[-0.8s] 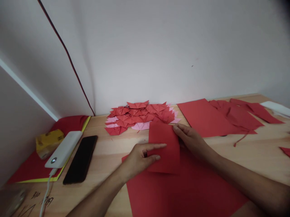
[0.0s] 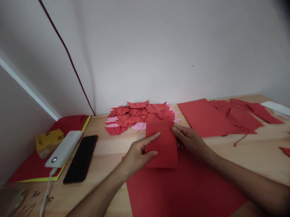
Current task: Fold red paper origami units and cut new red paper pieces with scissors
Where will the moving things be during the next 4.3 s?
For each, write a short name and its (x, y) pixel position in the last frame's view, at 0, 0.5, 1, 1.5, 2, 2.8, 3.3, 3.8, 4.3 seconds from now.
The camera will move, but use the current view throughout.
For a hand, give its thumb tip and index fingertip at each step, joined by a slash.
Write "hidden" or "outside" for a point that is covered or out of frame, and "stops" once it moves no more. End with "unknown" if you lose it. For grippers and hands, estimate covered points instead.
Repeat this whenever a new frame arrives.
small red paper square: (161, 143) (158, 139) (155, 137) (154, 135) (153, 135) (152, 134) (152, 134) (150, 133) (149, 132)
left hand: (158, 152)/(159, 133) (156, 148)/(155, 129) (154, 145)/(152, 127) (152, 143)/(150, 126) (152, 142)/(149, 125) (151, 142)/(148, 125) (151, 142)/(147, 125) (150, 140)/(146, 123) (149, 139)/(146, 123)
right hand: (171, 127)/(177, 139) (168, 132)/(175, 144) (167, 136)/(173, 146) (166, 137)/(173, 146) (166, 140)/(176, 147) (165, 142)/(175, 150) stops

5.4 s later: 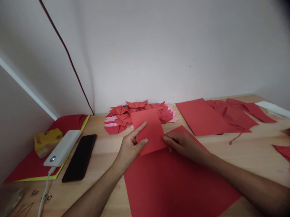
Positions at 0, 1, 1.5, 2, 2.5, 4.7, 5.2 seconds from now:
left hand: (148, 139)/(145, 123) (149, 139)/(147, 125) (149, 139)/(147, 125) (149, 139)/(147, 125) (149, 139)/(146, 124) (144, 136)/(140, 121) (139, 131)/(140, 121)
right hand: (164, 137)/(172, 149) (164, 137)/(172, 149) (163, 138)/(173, 150) (163, 138)/(172, 149) (164, 136)/(174, 148) (222, 127)/(221, 123) (211, 124)/(217, 123)

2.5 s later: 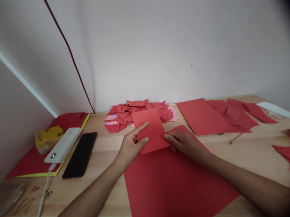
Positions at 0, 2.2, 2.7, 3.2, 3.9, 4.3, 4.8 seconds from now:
small red paper square: (150, 131) (145, 127) (145, 128) (138, 122) stops
black-handled scissors: hidden (208, 121) (206, 120) (206, 111) (178, 148) (178, 146) (177, 143)
left hand: (149, 137)/(147, 123) (145, 134)/(141, 120) (140, 129)/(140, 119) (134, 125)/(134, 116) (130, 124)/(129, 115) (132, 125)/(130, 115) (137, 128)/(135, 116)
right hand: (164, 135)/(175, 146) (223, 127)/(222, 123) (211, 124)/(217, 123) (197, 122)/(194, 120) (188, 138)/(173, 169) (187, 136)/(173, 168) (189, 133)/(170, 165)

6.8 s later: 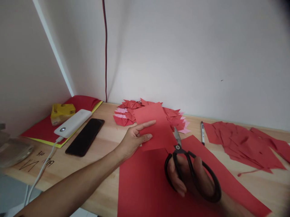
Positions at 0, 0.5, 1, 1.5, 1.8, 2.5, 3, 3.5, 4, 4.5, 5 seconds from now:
small red paper square: (155, 127) (156, 127) (156, 126) (157, 128) (159, 130) (160, 132) (159, 133) (157, 132) (161, 136) (165, 139) (165, 139)
black-handled scissors: (185, 159) (187, 158) (187, 157) (186, 158) (189, 157) (190, 155) (188, 158) (187, 159) (190, 156) stops
left hand: (154, 136)/(153, 122) (155, 137)/(154, 123) (155, 137)/(154, 122) (156, 139)/(157, 124) (157, 142)/(158, 125) (155, 138)/(158, 127) (154, 136)/(158, 129) (154, 135)/(158, 129) (156, 139)/(160, 134) (158, 142)/(164, 137) (158, 143)/(163, 136)
right hand: (195, 155)/(171, 173) (195, 153)/(177, 175) (190, 154)/(179, 176) (194, 153)/(173, 173) (197, 153)/(176, 171) (193, 149)/(179, 171) (193, 154)/(172, 170) (196, 153)/(172, 172) (196, 151)/(171, 167) (197, 151)/(178, 176) (194, 151)/(175, 169)

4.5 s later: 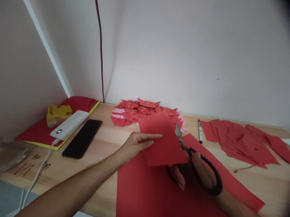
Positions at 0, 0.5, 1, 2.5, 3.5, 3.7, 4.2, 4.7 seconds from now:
small red paper square: (162, 139) (162, 138) (164, 143) (165, 149) (164, 151) (164, 151) (165, 152) (161, 151)
left hand: (156, 142)/(161, 136) (155, 142)/(161, 136) (157, 145)/(164, 140) (160, 151)/(168, 146) (159, 152)/(168, 148) (160, 153)/(169, 150) stops
right hand: (194, 149)/(175, 175) (191, 149)/(172, 168) (194, 147)/(182, 184) (198, 146)/(188, 186) (196, 147)/(178, 175) (195, 147)/(180, 172) (192, 147)/(188, 179) (197, 148)/(177, 171)

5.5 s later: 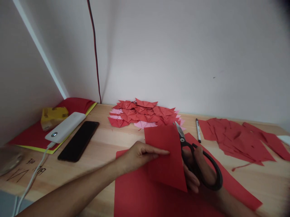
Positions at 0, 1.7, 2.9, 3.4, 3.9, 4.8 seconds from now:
small red paper square: (165, 156) hidden (216, 128) stops
black-handled scissors: (189, 151) hidden (194, 139) (193, 139) (202, 136) hidden
rectangular red paper piece: (214, 171) (214, 171) (214, 171) (186, 169) (186, 167) (179, 158)
large red paper sheet: (153, 196) (153, 196) (153, 196) (158, 207) (164, 204) (164, 204)
left hand: (160, 156)/(170, 153) (161, 157)/(168, 153) (160, 159)/(167, 158) (168, 196)/(175, 169) (169, 182)/(173, 183) (156, 148)/(156, 149)

